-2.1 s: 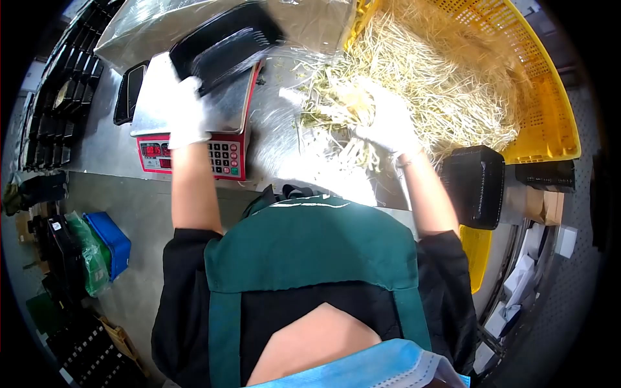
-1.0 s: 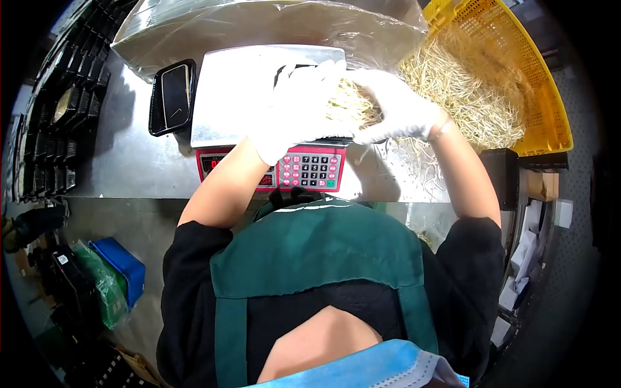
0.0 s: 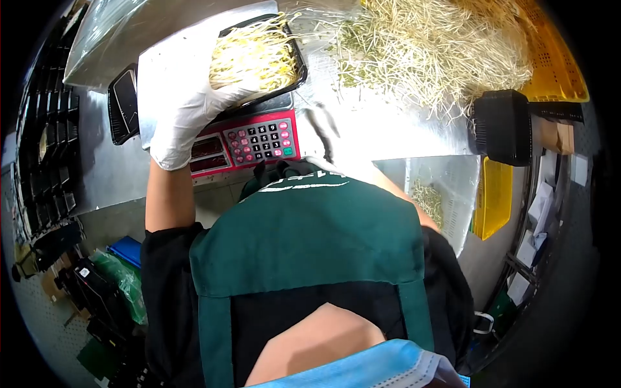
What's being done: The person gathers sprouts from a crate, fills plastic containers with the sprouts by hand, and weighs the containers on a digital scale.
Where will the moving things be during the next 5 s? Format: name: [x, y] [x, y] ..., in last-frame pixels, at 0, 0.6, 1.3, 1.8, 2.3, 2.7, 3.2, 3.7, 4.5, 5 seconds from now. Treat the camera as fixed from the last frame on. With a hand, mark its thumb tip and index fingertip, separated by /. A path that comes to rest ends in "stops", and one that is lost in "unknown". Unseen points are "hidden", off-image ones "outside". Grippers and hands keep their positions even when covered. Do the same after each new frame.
black plastic tray: [247, 68] [170, 103] [207, 81] [192, 85] [202, 73] [169, 71] [176, 93] [235, 77] [219, 76] [204, 71]
bunch of bean sprouts: [252, 60] [171, 99] [221, 76] [195, 82] [210, 69] [171, 69] [175, 94] [234, 75] [221, 75] [203, 71]
clear plastic lid: hidden hidden hidden hidden hidden hidden [215, 0] [229, 76] [218, 73] [203, 70]
left hand: [251, 85]/[226, 40] [199, 112]/[166, 64] [236, 85]/[223, 46] [213, 110]/[180, 71] [236, 94]/[209, 45] [202, 111]/[157, 57] [114, 121]/[87, 102] [174, 55]/[170, 47] [198, 61]/[194, 35] [205, 116]/[224, 127]
right hand: [312, 151]/[326, 105] outside [283, 60]/[276, 50] [328, 37]/[315, 8] [190, 6]/outside outside unknown

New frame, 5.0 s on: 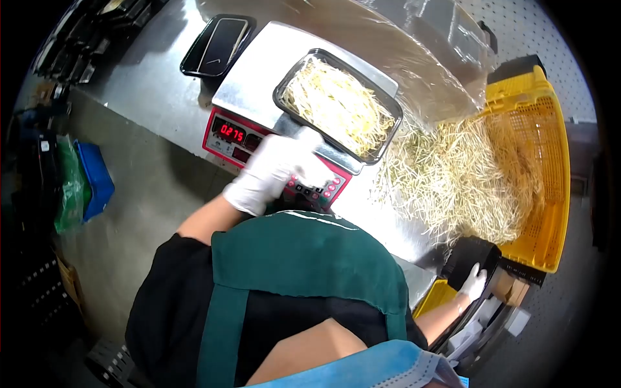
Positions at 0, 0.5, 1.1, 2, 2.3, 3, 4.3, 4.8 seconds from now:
black plastic tray: [338, 106] [189, 69] outside hidden hidden hidden hidden hidden
bunch of bean sprouts: [338, 105] [188, 69] outside hidden hidden hidden hidden hidden
clear plastic lid: [338, 104] [189, 68] outside hidden hidden hidden hidden hidden
black plastic tray: hidden [514, 229] [320, 90] stops
left hand: [312, 139]/[313, 157] [176, 91]/[186, 91] outside [351, 184]/[368, 176] [388, 212]/[395, 209] [385, 194]/[389, 193] [420, 193]/[431, 175] [405, 207]/[425, 159]
right hand: [476, 263]/[486, 270] [492, 246]/[501, 241] [335, 111]/[360, 87] [476, 215]/[496, 204] [491, 200]/[505, 182] [509, 185]/[520, 169] [422, 211]/[444, 187] [454, 209]/[471, 181]

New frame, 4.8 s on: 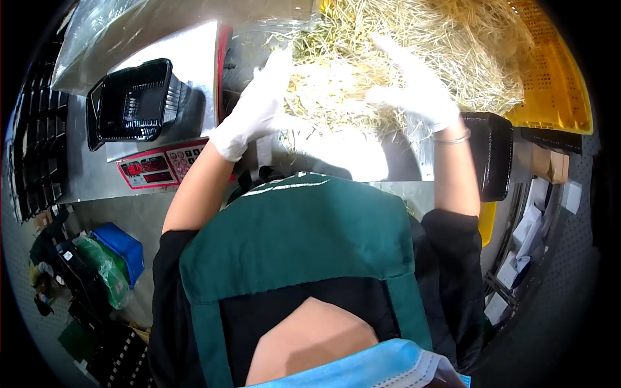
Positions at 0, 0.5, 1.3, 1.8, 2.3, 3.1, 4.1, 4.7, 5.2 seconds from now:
black plastic tray: [135, 101] [135, 101] [135, 101] [135, 101] [150, 78] [158, 103] [142, 113] [154, 107] [152, 112]
bunch of bean sprouts: [330, 92] [328, 78] [317, 98] [312, 92] [322, 94] [144, 102] [145, 112] stops
left hand: [307, 127]/[294, 58] [308, 89]/[307, 58] [296, 111]/[306, 92] [243, 117]/[243, 87] [118, 106]/[118, 77] [131, 119]/[134, 101] [100, 136]/[98, 110] [158, 123]/[151, 86] [152, 129]/[140, 95]
right hand: [369, 90]/[375, 40] [350, 85]/[342, 50] [344, 97]/[345, 54] [308, 116]/[319, 87] [321, 106]/[316, 74] [120, 123]/[124, 100] [283, 61]/[296, 24] [159, 109]/[158, 82] [169, 71]/[166, 53]

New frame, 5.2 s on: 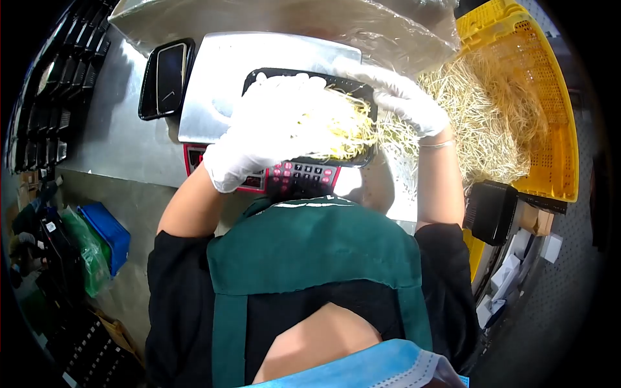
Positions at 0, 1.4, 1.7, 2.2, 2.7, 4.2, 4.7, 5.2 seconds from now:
black plastic tray: [310, 116] [309, 115] [309, 115] [290, 111] [287, 108] hidden hidden hidden
bunch of bean sprouts: [322, 119] [311, 127] [311, 127] [284, 112] [284, 109] hidden hidden hidden
clear plastic lid: hidden [360, 161] [313, 116] [290, 108] [287, 106] hidden hidden hidden
left hand: [314, 136]/[322, 95] [361, 134]/[371, 103] [292, 78]/[291, 44] [252, 67]/[249, 56] [258, 88]/[263, 57] [75, 79]/[77, 58] [173, 123]/[170, 89] [405, 180]/[404, 168]
right hand: [374, 98]/[355, 70] [439, 123]/[444, 99] [375, 86]/[367, 78] [332, 81]/[333, 62] [304, 94]/[310, 53] [395, 169]/[418, 162] [489, 188]/[512, 183] [511, 157]/[527, 139]

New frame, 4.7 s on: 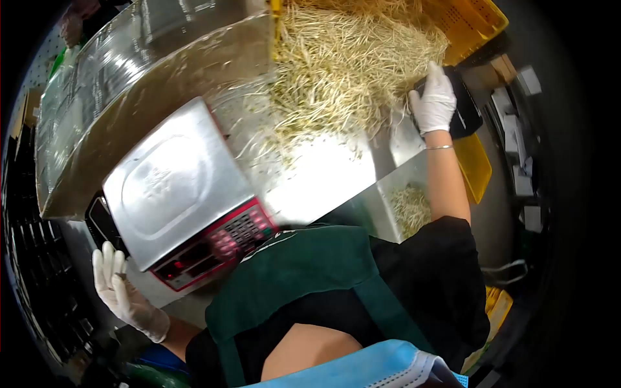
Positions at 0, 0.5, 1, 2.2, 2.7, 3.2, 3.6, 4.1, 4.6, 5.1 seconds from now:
black plastic tray: hidden hidden [464, 98] [183, 143] stops
bunch of bean sprouts: hidden hidden hidden [388, 41] [329, 104] [340, 116] [329, 101] [349, 106] [346, 101] [325, 93]
left hand: [115, 273]/[100, 251] [316, 164]/[310, 152] [323, 157]/[322, 147] [134, 207]/[123, 204] [277, 149]/[267, 134] [343, 144]/[319, 100] [319, 119]/[296, 91] [309, 142]/[304, 119] [301, 158]/[272, 143] [275, 121]/[265, 113]
right hand: [414, 90]/[430, 64] [412, 43]/[412, 14] [453, 109]/[460, 108] [386, 38]/[383, 20] [341, 104]/[319, 74] [348, 135]/[329, 95] [340, 109]/[323, 77] [371, 95]/[355, 70] [367, 107]/[363, 63] [341, 94]/[340, 43]

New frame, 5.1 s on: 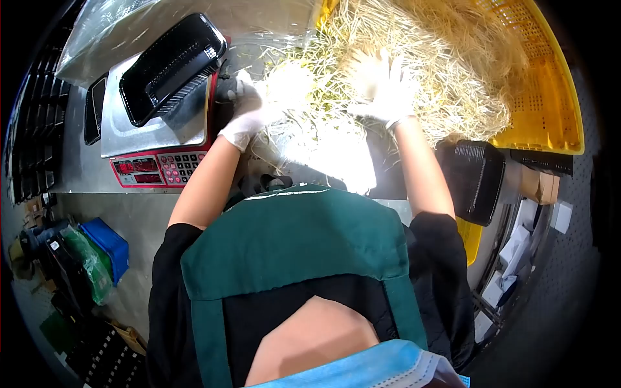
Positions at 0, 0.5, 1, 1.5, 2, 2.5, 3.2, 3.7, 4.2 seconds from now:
black plastic tray: [173, 69] [173, 69] [173, 69] [173, 69] [227, 90] [136, 117] [148, 117] stops
bunch of bean sprouts: [340, 85] [322, 109] [287, 116] [304, 111] [248, 84] [124, 116] [139, 119] [132, 124] [132, 124]
left hand: [280, 86]/[278, 73] [305, 146]/[307, 105] [277, 137]/[262, 117] [166, 118]/[152, 103] [237, 92]/[226, 43] [116, 106]/[101, 85] [157, 128]/[147, 91] [102, 131]/[100, 98] [127, 146]/[108, 101]
right hand: [363, 97]/[392, 47] [343, 106]/[349, 60] [294, 129]/[312, 78] [312, 119]/[318, 82] [260, 67]/[258, 50] [114, 126]/[113, 95] [192, 108]/[184, 74] [283, 165]/[290, 124] [174, 124]/[189, 50]

